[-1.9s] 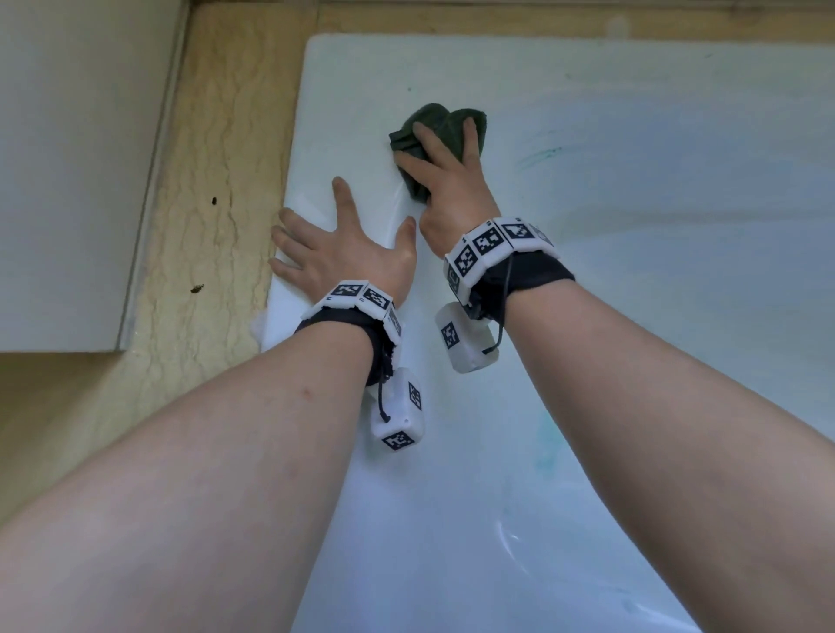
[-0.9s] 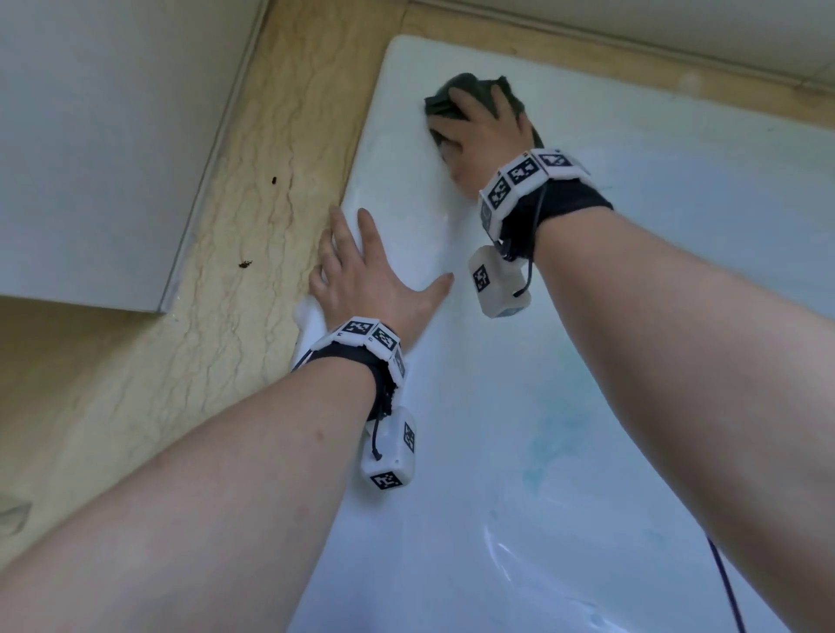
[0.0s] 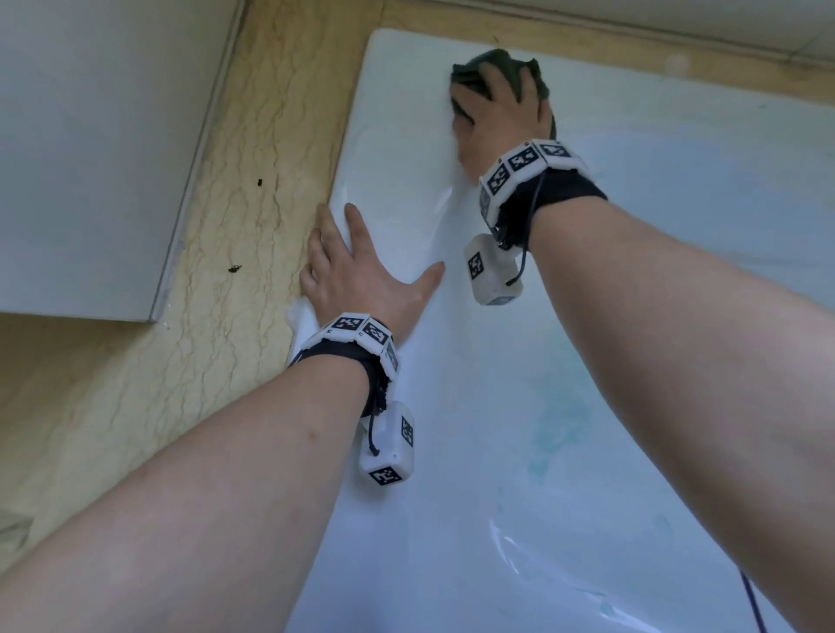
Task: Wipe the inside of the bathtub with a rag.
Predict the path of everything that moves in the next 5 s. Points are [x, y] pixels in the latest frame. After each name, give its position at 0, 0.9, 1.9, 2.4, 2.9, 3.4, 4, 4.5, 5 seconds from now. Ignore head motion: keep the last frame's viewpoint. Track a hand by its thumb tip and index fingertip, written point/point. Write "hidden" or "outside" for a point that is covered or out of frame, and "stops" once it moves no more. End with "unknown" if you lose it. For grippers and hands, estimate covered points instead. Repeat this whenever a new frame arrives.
dark green rag: [501, 86] [451, 140] [564, 107] [565, 107] [596, 95] [631, 95] [629, 101] [643, 177] [555, 190]
left hand: [438, 262]/[345, 205] [436, 260]/[332, 202] [437, 254]/[359, 196] [484, 196]/[401, 132] [498, 183]/[430, 114] [501, 182]/[438, 111] [503, 178]/[451, 108] [506, 175]/[456, 105] [508, 174]/[462, 101]
right hand: [460, 116]/[446, 90] [417, 177]/[393, 164] [522, 142]/[509, 111] [528, 145]/[512, 108] [548, 128]/[540, 91] [583, 125]/[577, 86] [586, 128]/[576, 96] [629, 178]/[649, 164] [541, 195]/[559, 177]

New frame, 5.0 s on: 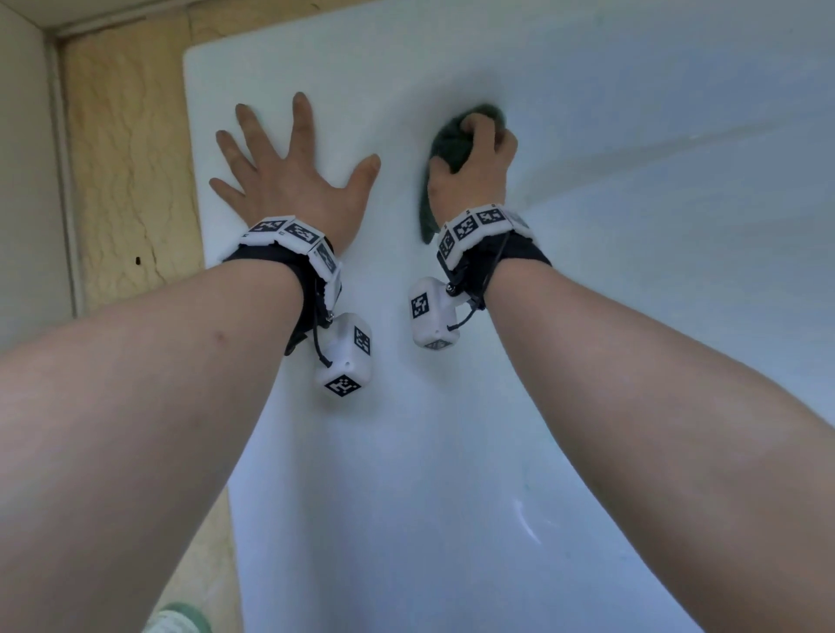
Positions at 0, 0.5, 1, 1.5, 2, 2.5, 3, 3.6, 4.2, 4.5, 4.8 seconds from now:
dark green rag: [453, 149] [450, 159] [438, 162] [435, 185] [445, 182] [468, 101] outside outside outside outside outside
left hand: [375, 157]/[297, 96] [376, 157]/[298, 95] [376, 157]/[299, 93] [374, 156]/[300, 93] [378, 149]/[305, 84] [378, 147]/[306, 82] [383, 138]/[313, 75] [401, 116]/[335, 53] [403, 113]/[339, 49] [406, 110]/[344, 44] [384, 142]/[326, 72]
right hand: [437, 160]/[454, 132] [462, 147]/[475, 123] [439, 154]/[445, 129] [437, 180]/[437, 159] [452, 182]/[450, 161] [460, 137]/[460, 107] [514, 50]/outside [589, 12]/outside outside [564, 21]/outside [530, 33]/outside

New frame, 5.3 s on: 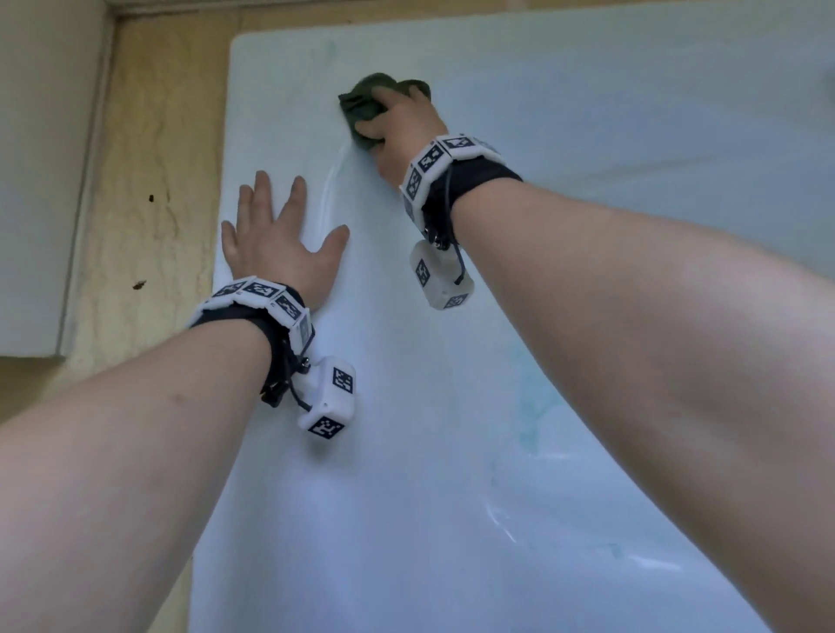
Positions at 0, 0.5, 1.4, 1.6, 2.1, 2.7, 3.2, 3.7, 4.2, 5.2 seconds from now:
dark green rag: [378, 103] [326, 239] [291, 234] [297, 207] [364, 92] [339, 39] [320, 106] [275, 117] [271, 208] [296, 534]
left hand: [340, 226]/[294, 178] [326, 328]/[263, 270] [328, 345]/[252, 299] [322, 331]/[250, 282] [319, 259]/[253, 219] [324, 219]/[261, 178] [324, 212]/[261, 173] [325, 210]/[245, 171] [319, 325]/[233, 273] [223, 556]/[222, 508]
right hand: [379, 136]/[371, 103] [341, 262]/[309, 239] [292, 275]/[277, 254] [291, 246]/[283, 220] [344, 126]/[341, 100] [315, 66]/[314, 45] [308, 138]/[307, 130] [271, 151]/[255, 133] [271, 245]/[253, 227] [279, 602]/[255, 549]

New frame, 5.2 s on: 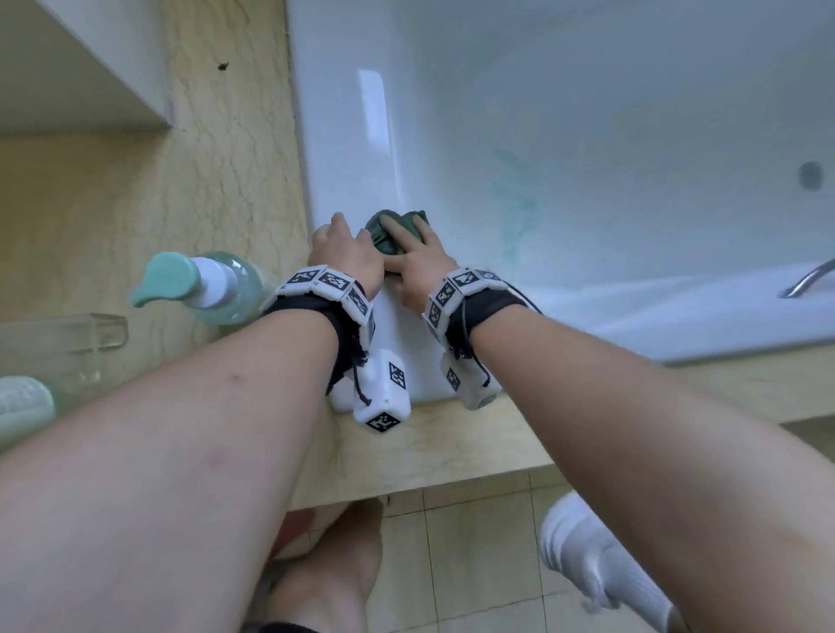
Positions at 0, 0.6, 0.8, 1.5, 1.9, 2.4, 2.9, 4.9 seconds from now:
dark green rag: [394, 232] [434, 289] [491, 321] [585, 315] [596, 309] [589, 300] [583, 293] [511, 296]
left hand: [357, 228]/[339, 218] [397, 271]/[370, 263] [453, 290]/[413, 274] [562, 320]/[512, 320] [531, 319]/[478, 293] [522, 285]/[468, 262] [518, 277]/[470, 258] [480, 280]/[461, 268]
right hand: [387, 276]/[361, 253] [432, 325]/[411, 296] [496, 339]/[474, 313] [588, 311]/[584, 315] [608, 308]/[600, 303] unknown

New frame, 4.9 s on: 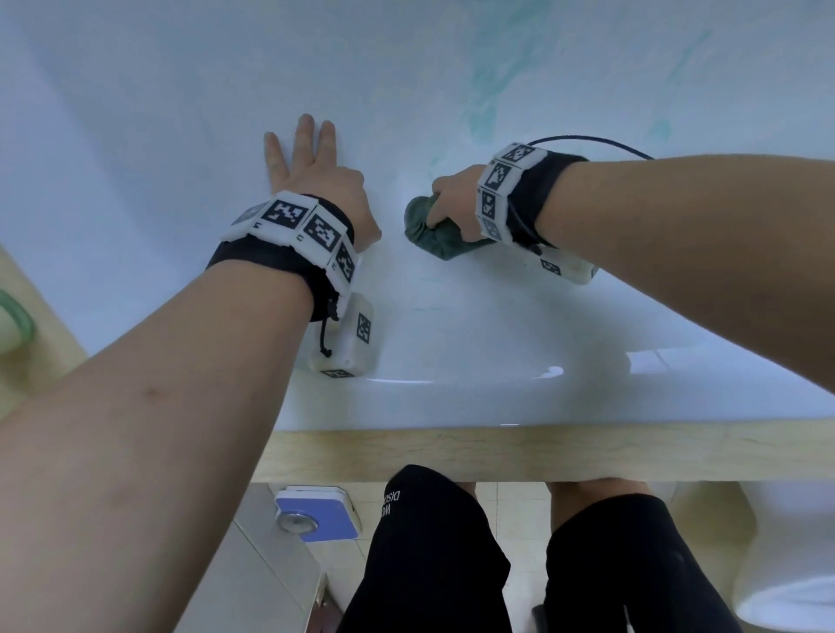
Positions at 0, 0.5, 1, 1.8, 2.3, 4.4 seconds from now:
dark green rag: [438, 231] [438, 258] [437, 288] [427, 299] [373, 289] [402, 164]
left hand: [367, 227]/[351, 193] [343, 215]/[335, 169] [342, 206]/[332, 159] [342, 200]/[325, 144] [269, 175]/[280, 113] [321, 169]/[325, 135]

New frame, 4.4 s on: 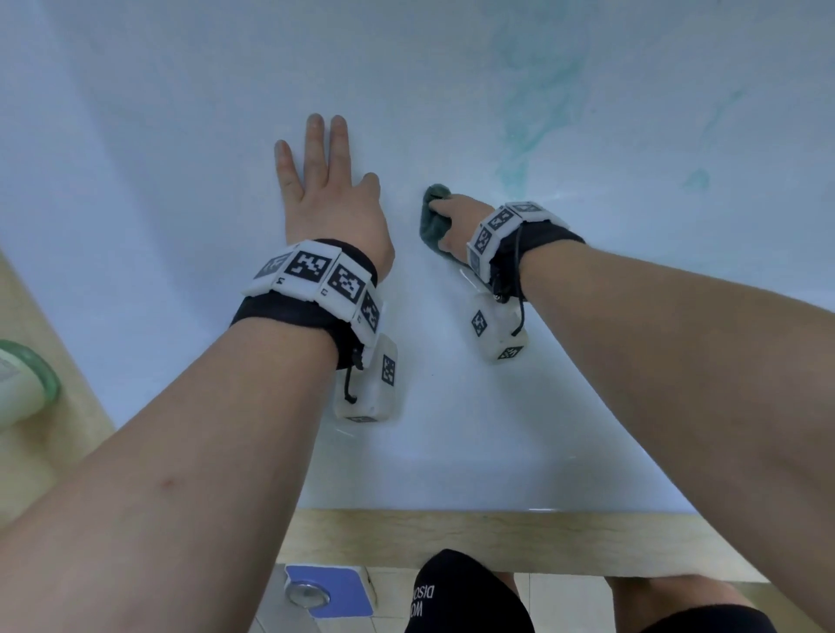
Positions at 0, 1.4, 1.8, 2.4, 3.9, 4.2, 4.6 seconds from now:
dark green rag: [436, 219] [502, 251] [537, 284] [469, 367] [444, 407] [364, 355] [368, 239]
left hand: [359, 227]/[364, 194] [419, 239]/[413, 199] [439, 289]/[415, 237] [414, 364]/[397, 307] [353, 410]/[326, 373] [281, 327]/[253, 239] [287, 245]/[243, 128]
right hand: [447, 230]/[439, 198] [510, 260]/[490, 244] [557, 296]/[541, 281] [482, 378]/[496, 377] [464, 409]/[451, 374] [379, 361]/[348, 316] [374, 250]/[366, 196]

